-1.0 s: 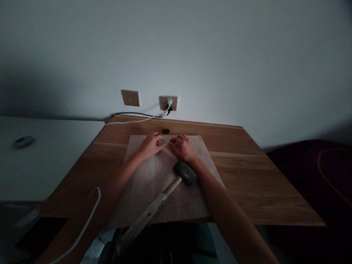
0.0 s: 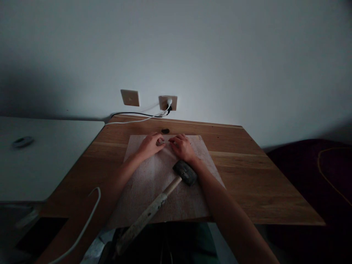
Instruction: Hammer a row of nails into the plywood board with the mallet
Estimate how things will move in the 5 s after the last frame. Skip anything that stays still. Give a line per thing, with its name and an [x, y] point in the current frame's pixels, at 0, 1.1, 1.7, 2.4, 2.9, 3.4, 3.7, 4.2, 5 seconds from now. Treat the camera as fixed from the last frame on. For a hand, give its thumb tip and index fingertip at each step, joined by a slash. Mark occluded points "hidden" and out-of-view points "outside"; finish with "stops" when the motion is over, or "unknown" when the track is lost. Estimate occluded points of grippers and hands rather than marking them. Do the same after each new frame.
plywood board: [164, 173] [164, 173] [164, 173] [164, 173] [164, 174] [153, 172] [135, 169] [110, 166] [126, 173]
left hand: [163, 144]/[163, 142] [164, 143]/[163, 143] [165, 144]/[164, 148] [161, 135]/[161, 137] [169, 155]/[171, 149] [119, 195]/[125, 178] [95, 186]/[105, 177] [64, 175]/[74, 167] [90, 185]/[86, 168]
right hand: [171, 143]/[167, 142] [171, 142]/[168, 142] [170, 145]/[167, 147] [195, 128]/[191, 126] [201, 178]/[200, 166] [188, 178]/[187, 166] [164, 177]/[166, 164] [131, 180]/[137, 165] [143, 185]/[145, 172]

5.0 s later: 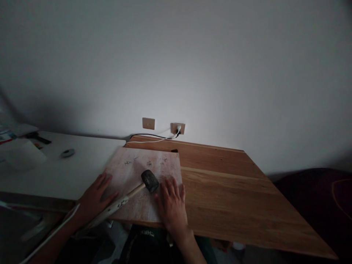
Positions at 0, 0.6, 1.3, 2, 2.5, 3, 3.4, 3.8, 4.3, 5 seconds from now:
black-headed mallet with pale handle: [126, 198] [126, 198] [198, 212] [204, 218] [211, 224] [215, 215] [224, 218] [250, 241] [261, 249] [254, 250]
plywood board: [145, 183] [184, 190] [195, 192] stops
left hand: [115, 191]/[112, 177] [162, 210]/[162, 192] [168, 208]/[168, 193] [168, 209]/[168, 194] [169, 208]/[168, 194] [165, 209]/[168, 194] [165, 209]/[168, 194] [168, 208]/[167, 193] [169, 209]/[167, 193] [190, 207]/[188, 187]
right hand: [158, 195]/[159, 184] [214, 207]/[211, 195] [202, 222]/[192, 213] [212, 211]/[210, 220] [210, 208]/[210, 215] [221, 211]/[214, 209] [228, 212]/[222, 213] [233, 215]/[223, 218] [233, 215]/[224, 216] [222, 221]/[220, 228]

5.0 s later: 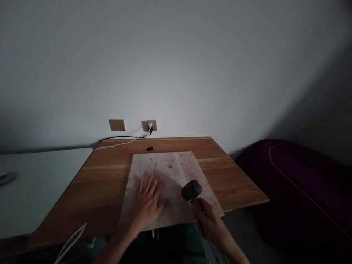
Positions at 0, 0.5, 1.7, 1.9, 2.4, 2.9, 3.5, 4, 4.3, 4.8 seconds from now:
black-headed mallet with pale handle: [202, 220] [203, 217] [201, 214] stops
left hand: [166, 200]/[164, 182] [167, 193]/[165, 179] [182, 155]/[183, 153] [182, 154]/[182, 153] [182, 155]/[183, 153] [183, 155]/[184, 154] [183, 157]/[184, 156] stops
right hand: [190, 203]/[191, 210] [192, 198]/[191, 201] [196, 198]/[191, 198] stops

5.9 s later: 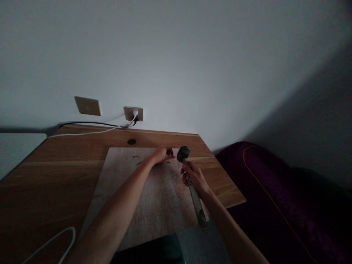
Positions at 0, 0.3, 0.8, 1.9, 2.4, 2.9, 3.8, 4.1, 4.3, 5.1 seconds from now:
black-headed mallet with pale handle: [191, 185] [191, 186] [195, 181] [193, 173] [195, 179] [191, 177] [191, 179] [191, 185] stops
left hand: [173, 158]/[172, 157] [171, 157]/[173, 156] [172, 157]/[172, 155] [173, 162]/[173, 152] [172, 157]/[172, 156] [174, 160]/[173, 154] [176, 163]/[175, 151] [174, 151]/[174, 145] [169, 147]/[171, 147] [163, 155]/[166, 155]
right hand: [182, 164]/[182, 167] [180, 166]/[182, 171] [184, 162]/[186, 166] [182, 158]/[182, 159] [184, 163]/[186, 167] [179, 162]/[180, 163] [180, 162]/[180, 164] [183, 167]/[182, 170] stops

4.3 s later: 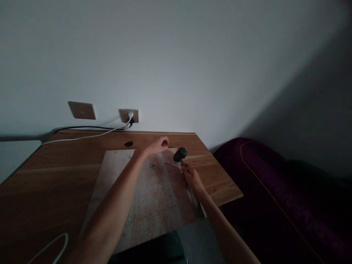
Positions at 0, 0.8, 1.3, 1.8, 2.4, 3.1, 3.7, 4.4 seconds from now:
black-headed mallet with pale handle: [189, 182] [189, 182] [189, 182] [189, 182] [189, 182] [190, 182] [180, 175] [179, 177]
left hand: [165, 147]/[167, 147] [160, 156]/[164, 156] [161, 155]/[163, 155] [162, 156]/[163, 156] [161, 157]/[163, 157] [162, 156]/[162, 157] [164, 162]/[163, 150] [165, 161]/[163, 151]
right hand: [182, 167]/[179, 169] [181, 167]/[178, 169] [182, 167]/[179, 169] [182, 167]/[179, 169] [182, 167]/[179, 168] [180, 164]/[178, 167] [169, 161]/[169, 163] [166, 162]/[167, 164]

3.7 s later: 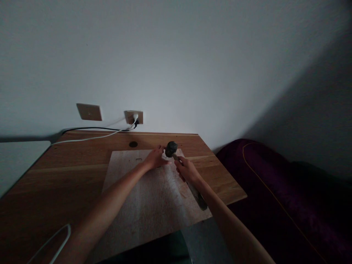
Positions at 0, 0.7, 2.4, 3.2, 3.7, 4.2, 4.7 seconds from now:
black-headed mallet with pale handle: [186, 175] [184, 177] [191, 188] stops
small metal nail: hidden hidden hidden [161, 160] [161, 152] [163, 154] [162, 156]
left hand: [169, 163]/[168, 151] [169, 161]/[167, 151] [171, 158]/[168, 149] [157, 162]/[160, 162] [160, 155]/[160, 155] [160, 158]/[162, 156] [163, 159]/[160, 157]
right hand: [174, 161]/[174, 163] [172, 162]/[172, 165] [183, 172]/[180, 173] stops

